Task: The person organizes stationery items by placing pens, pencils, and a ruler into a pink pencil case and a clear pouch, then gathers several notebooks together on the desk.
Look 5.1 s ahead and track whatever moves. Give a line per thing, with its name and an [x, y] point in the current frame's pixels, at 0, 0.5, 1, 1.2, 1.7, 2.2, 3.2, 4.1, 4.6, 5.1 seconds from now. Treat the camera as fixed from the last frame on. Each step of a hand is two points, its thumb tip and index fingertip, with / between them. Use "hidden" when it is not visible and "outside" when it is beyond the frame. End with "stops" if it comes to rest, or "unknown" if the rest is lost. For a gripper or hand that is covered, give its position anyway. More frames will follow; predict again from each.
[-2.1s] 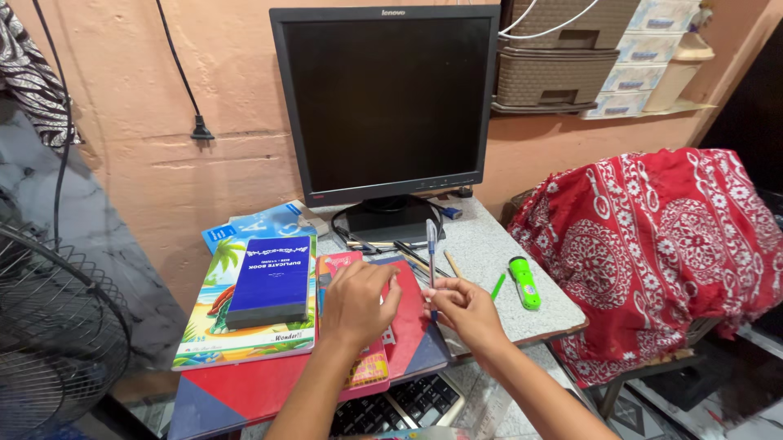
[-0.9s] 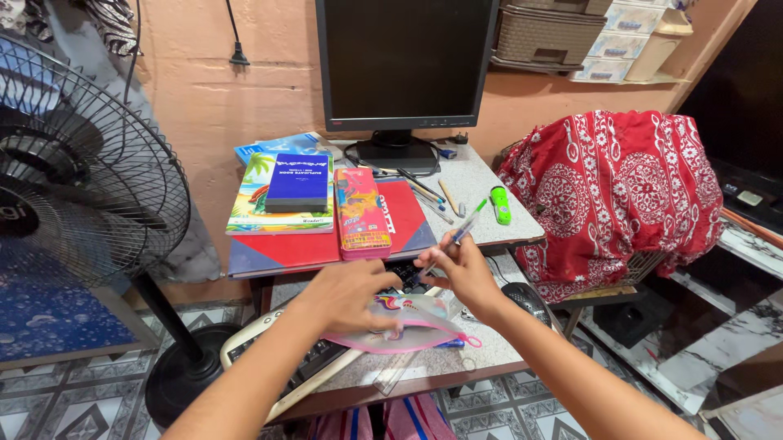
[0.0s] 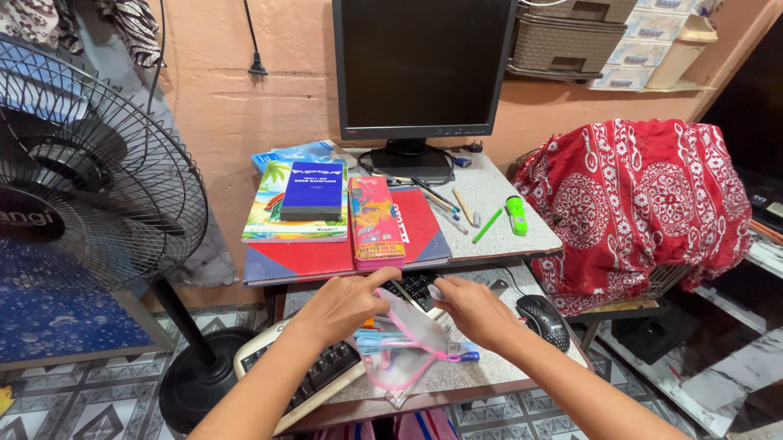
blue ballpoint pen with clear cap: [437, 295] [407, 285] hidden hidden hidden hidden hidden hidden hidden hidden
clear unicorn pouch with pink zipper: [401, 342] [386, 337] [399, 317] [401, 307] [406, 323] [406, 323] hidden hidden hidden hidden
pink pencil case: [376, 221] [376, 221] [376, 221] [376, 221] [376, 221] [376, 221] [407, 199] [389, 182] [387, 158] [387, 158]
left hand: [371, 313]/[378, 313] [360, 310]/[389, 279] [355, 315]/[392, 284] [358, 298]/[380, 290] [382, 284]/[383, 289] [399, 222]/[398, 211] [410, 244]/[417, 201] [406, 210]/[394, 178] [364, 166]/[364, 162] [347, 169]/[358, 167]
right hand: [436, 302]/[444, 293] [395, 302]/[404, 291] [434, 293]/[421, 281] [452, 291]/[440, 282] [442, 294]/[437, 289] [442, 223]/[443, 199] [434, 222]/[437, 202] [436, 220]/[439, 196] [437, 203]/[439, 184] [439, 204]/[445, 185]

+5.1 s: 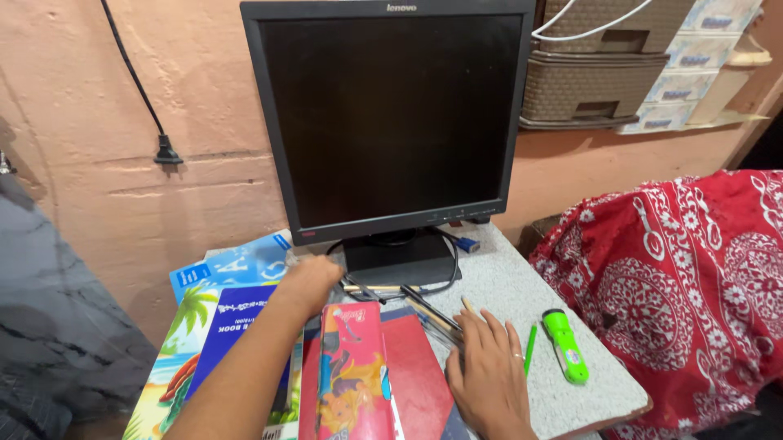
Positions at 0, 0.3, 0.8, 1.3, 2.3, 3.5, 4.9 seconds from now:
blue ballpoint pen: hidden hidden hidden hidden hidden [404, 260] [434, 251]
clear pen cap: hidden hidden hidden hidden [397, 291] [395, 287] [392, 273]
left hand: [317, 284]/[333, 279] [325, 298]/[339, 283] [333, 277]/[336, 273] [312, 291]/[323, 281] [396, 285]/[389, 288] [394, 290]/[384, 292] [392, 277]/[381, 280]
right hand: [455, 351]/[461, 317] [450, 350]/[461, 315] [454, 348]/[461, 317] [452, 349]/[459, 317] [451, 348]/[463, 324] [440, 289]/[418, 255] [426, 263]/[430, 257]

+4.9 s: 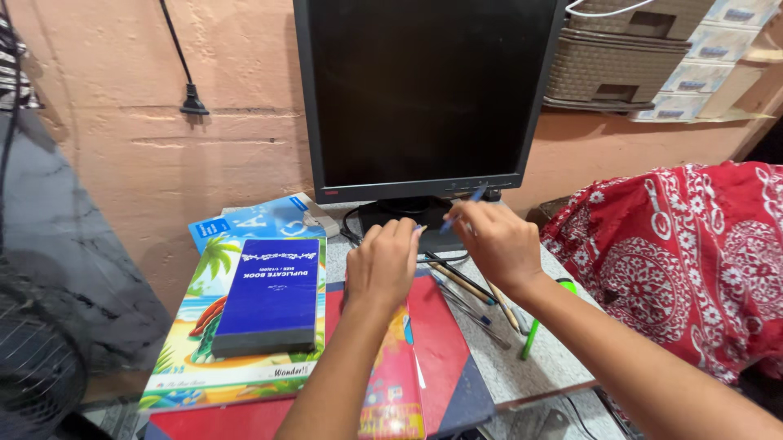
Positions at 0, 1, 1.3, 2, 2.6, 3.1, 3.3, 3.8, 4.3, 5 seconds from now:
blue ballpoint pen: [461, 210] outside outside outside outside outside hidden hidden hidden hidden
clear pen cap: [418, 230] outside outside outside outside hidden hidden hidden hidden hidden
left hand: [418, 233]/[407, 236] outside outside outside outside outside outside outside [392, 318]/[402, 308] [384, 295]/[396, 276]
right hand: [453, 221]/[457, 216] outside/[592, 439] outside outside outside outside outside outside [471, 317]/[474, 266] [480, 307]/[478, 288]

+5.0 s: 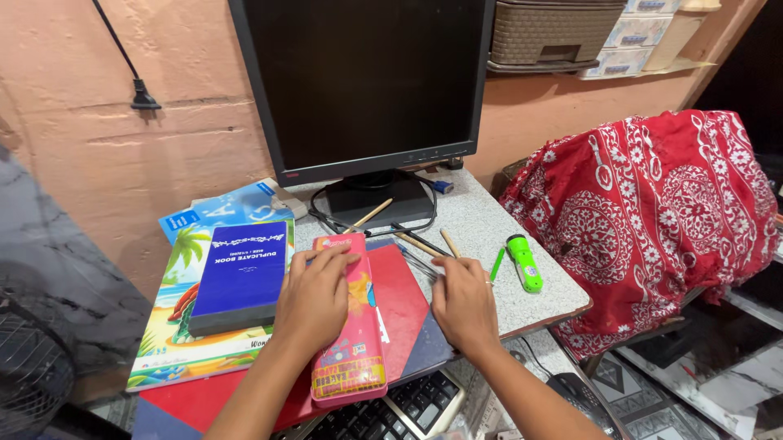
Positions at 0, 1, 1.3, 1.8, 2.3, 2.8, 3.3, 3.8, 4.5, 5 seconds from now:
clear unicorn pouch with pink zipper: outside outside outside outside outside outside outside [385, 434] outside outside
black pen: [420, 238] [440, 254] [446, 246] [422, 187] [396, 287] [375, 388] [496, 384] [392, 435] hidden hidden
left hand: [343, 279]/[355, 260] [417, 249]/[425, 247] [422, 244]/[427, 243] [414, 207]/[422, 197] [412, 303]/[419, 285] [399, 432]/[379, 370] outside outside [347, 432]/[376, 410] [371, 324]/[387, 311]
right hand: [437, 283]/[435, 265] [435, 286]/[430, 267] [435, 283]/[438, 257] [445, 276]/[449, 252] [425, 298]/[419, 277] [427, 413]/[434, 406] [468, 434]/[472, 433] outside/[436, 439] [445, 401]/[421, 389] [483, 317]/[475, 304]

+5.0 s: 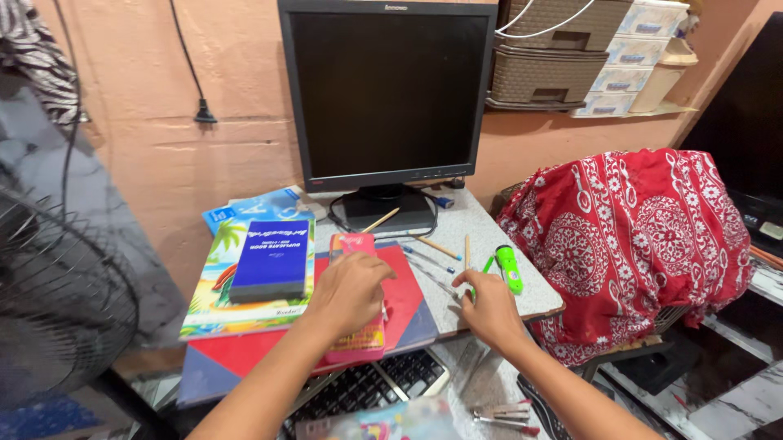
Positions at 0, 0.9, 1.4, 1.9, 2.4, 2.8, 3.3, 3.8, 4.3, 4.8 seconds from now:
pink pencil case: [355, 297] [355, 297] [355, 297] [355, 297] [361, 295] [391, 298] [384, 289] [383, 295] [403, 291] [398, 292]
green pencil: [485, 269] [472, 277] [475, 274] [476, 254] [455, 267] [450, 274] [432, 280] [383, 253] [426, 225] [403, 252]
left hand: [376, 287]/[388, 279] [389, 281]/[392, 282] [387, 282]/[390, 281] [380, 268]/[381, 257] [382, 285]/[338, 262] [410, 311]/[392, 265] [389, 280]/[380, 251] [372, 282]/[359, 256] [365, 285]/[346, 258] [377, 304]/[380, 273]
right hand: [465, 295]/[460, 284] [465, 287]/[477, 274] [462, 287]/[480, 297] [484, 277]/[481, 269] [440, 281]/[442, 275] [442, 289]/[441, 284] [419, 287]/[414, 280] [379, 268]/[387, 275] [433, 261]/[431, 239] [399, 279]/[410, 266]

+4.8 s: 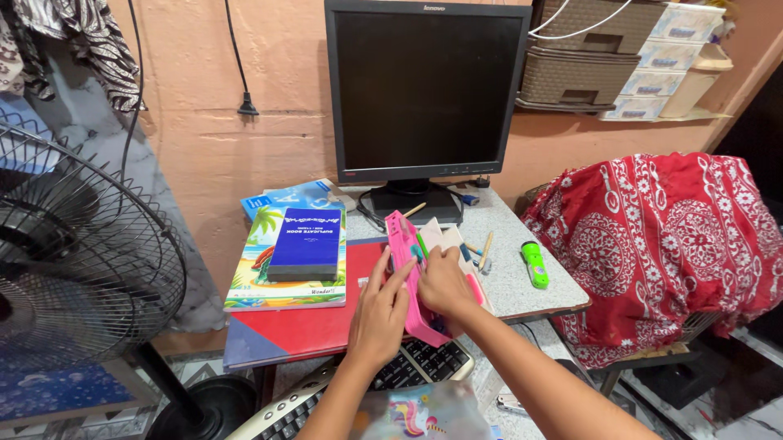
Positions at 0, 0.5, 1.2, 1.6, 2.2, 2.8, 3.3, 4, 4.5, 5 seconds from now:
pink pencil case: [422, 279] [411, 288] [403, 290] [400, 290] [408, 288] stops
green pencil: [422, 247] [398, 270] hidden hidden hidden hidden hidden hidden hidden hidden
short wooden pencil: [486, 248] [486, 248] [486, 248] [486, 248] [486, 248] [486, 248] [487, 259] [466, 226] [466, 216] [388, 276]
clear pen cap: [487, 265] [487, 265] [487, 265] [487, 265] [489, 265] [490, 264] [505, 253] [514, 247] [515, 254] [473, 276]
left hand: [403, 287]/[406, 259] [388, 291]/[378, 268] [381, 288]/[374, 267] [376, 279]/[376, 255] [430, 267]/[419, 259] [430, 266]/[417, 258] [468, 245]/[476, 249] [481, 240]/[480, 238] [455, 227]/[483, 211] [387, 287]/[384, 270]
right hand: [421, 268]/[432, 257] [411, 290]/[399, 276] [413, 294]/[411, 272] [409, 296]/[397, 272] [483, 260]/[484, 244] [482, 262]/[495, 261] [506, 251]/[506, 252] [512, 247]/[511, 244] [505, 250]/[508, 250] [450, 272]/[449, 272]

